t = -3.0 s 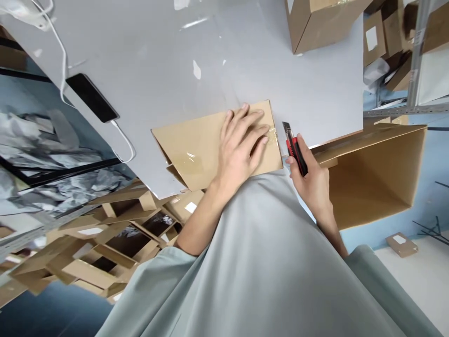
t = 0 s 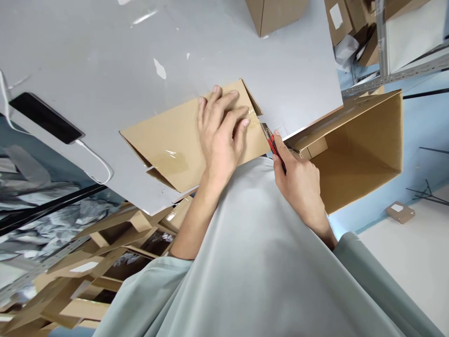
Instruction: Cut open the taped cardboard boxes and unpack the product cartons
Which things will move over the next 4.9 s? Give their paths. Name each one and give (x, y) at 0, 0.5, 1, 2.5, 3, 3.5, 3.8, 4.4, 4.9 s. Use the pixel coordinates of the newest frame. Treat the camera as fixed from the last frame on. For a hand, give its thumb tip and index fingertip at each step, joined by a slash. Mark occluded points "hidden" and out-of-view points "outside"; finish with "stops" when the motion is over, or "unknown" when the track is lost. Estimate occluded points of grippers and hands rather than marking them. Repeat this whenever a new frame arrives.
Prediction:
long brown cardboard box: (193, 140) (192, 141) (198, 140) (204, 125) (189, 130) (186, 137) (183, 139) (181, 134) (188, 133)
red and black utility knife: (273, 145) (268, 138) (286, 132) (273, 93) (271, 110) stops
left hand: (247, 126)/(244, 110) (247, 125)/(247, 113) (218, 121)/(218, 106) unknown
right hand: (279, 160)/(277, 130) (280, 159)/(268, 127) (284, 138)/(285, 112) (263, 87)/(270, 93) (236, 73)/(235, 62) (208, 112)/(197, 107) (167, 60)/(167, 69) (152, 44)/(149, 48) (231, 142)/(227, 131)

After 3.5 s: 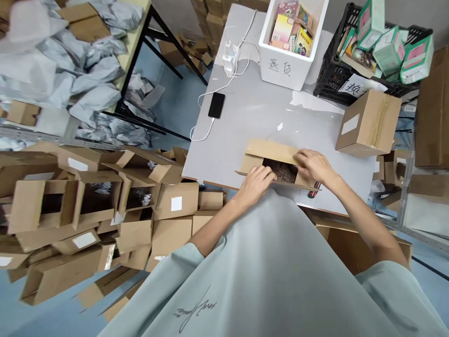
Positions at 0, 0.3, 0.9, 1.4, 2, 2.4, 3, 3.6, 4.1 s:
long brown cardboard box: (279, 167) (278, 167) (282, 165) (287, 167) (295, 166) (295, 166) (282, 173) stops
green and pink product carton: hidden hidden (298, 163) (298, 163) (305, 167) (291, 166) (286, 147) (305, 126) (306, 129)
left hand: (268, 179)/(273, 181) (264, 188)/(268, 194) (266, 192)/(268, 195) (288, 174)/(289, 165) (299, 172)/(305, 166) (279, 172)/(290, 158) (254, 155)/(258, 138) (284, 168)/(271, 138) (279, 155)/(282, 146)
right hand: (297, 165)/(292, 159) (305, 143)/(297, 142) (306, 137)/(300, 135) (294, 185)/(295, 178) (314, 187)/(306, 182) (311, 186)/(305, 177) (317, 167)/(327, 150) (312, 129)/(341, 113) (318, 139)/(338, 112)

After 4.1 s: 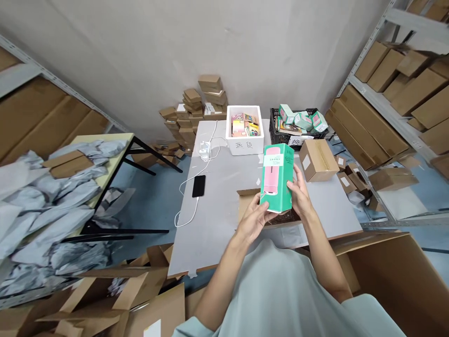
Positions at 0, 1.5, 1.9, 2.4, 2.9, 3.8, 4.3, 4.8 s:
green and pink product carton: (277, 178) (285, 170) (287, 172) (286, 170) (289, 163) (290, 163) (277, 163) (280, 165)
left hand: (268, 201)/(267, 195) (280, 198)/(269, 185) (266, 194)/(254, 182) (267, 195)/(256, 178) (267, 194)/(262, 177) (265, 188)/(263, 175) (278, 197)/(268, 180) (282, 196)/(255, 180)
right hand: (286, 181)/(290, 161) (286, 191)/(295, 177) (292, 192)/(296, 177) (291, 192)/(295, 176) (296, 193)/(299, 174) (296, 191)/(299, 173) (290, 189)/(293, 171) (273, 190)/(292, 166)

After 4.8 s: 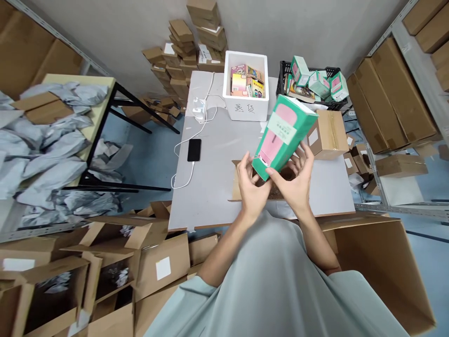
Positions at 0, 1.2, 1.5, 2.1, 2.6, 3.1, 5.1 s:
long brown cardboard box: (267, 183) (267, 183) (267, 183) (267, 183) (267, 183) (267, 183) outside
green and pink product carton: (283, 137) (289, 180) (289, 155) (312, 142) (333, 98) (334, 81) (334, 81)
left hand: (281, 174)/(251, 151) (271, 160)/(265, 151) (293, 164)/(280, 152) (332, 142)/(326, 122) (333, 111)/(322, 108) (331, 97)/(328, 94) outside
right hand: (271, 167)/(298, 139) (292, 183)/(297, 168) (319, 180)/(304, 174) (305, 169)/(314, 159) (336, 110)/(327, 114) (325, 89)/(323, 92) (118, 306)/(128, 286)

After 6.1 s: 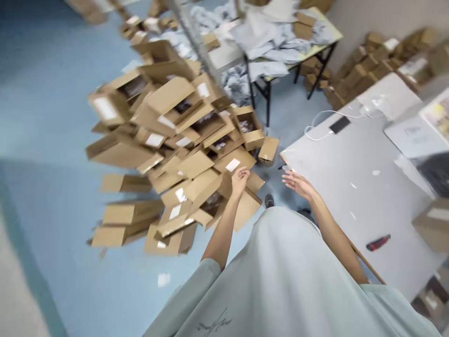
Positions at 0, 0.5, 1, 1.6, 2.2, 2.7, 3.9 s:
right hand: (287, 177)/(285, 173) (395, 245)/(388, 237) (430, 264)/(421, 257) (422, 318)/(410, 303) outside outside outside

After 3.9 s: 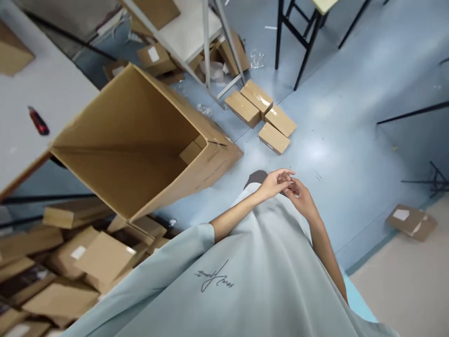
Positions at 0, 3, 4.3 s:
taped cardboard box: (274, 139) (274, 158) (70, 247)
taped cardboard box: (281, 120) (266, 123) outside
left hand: (291, 186)/(294, 176) (254, 167)/(256, 164) unknown
right hand: (283, 187)/(283, 180) (278, 116)/(279, 120) outside

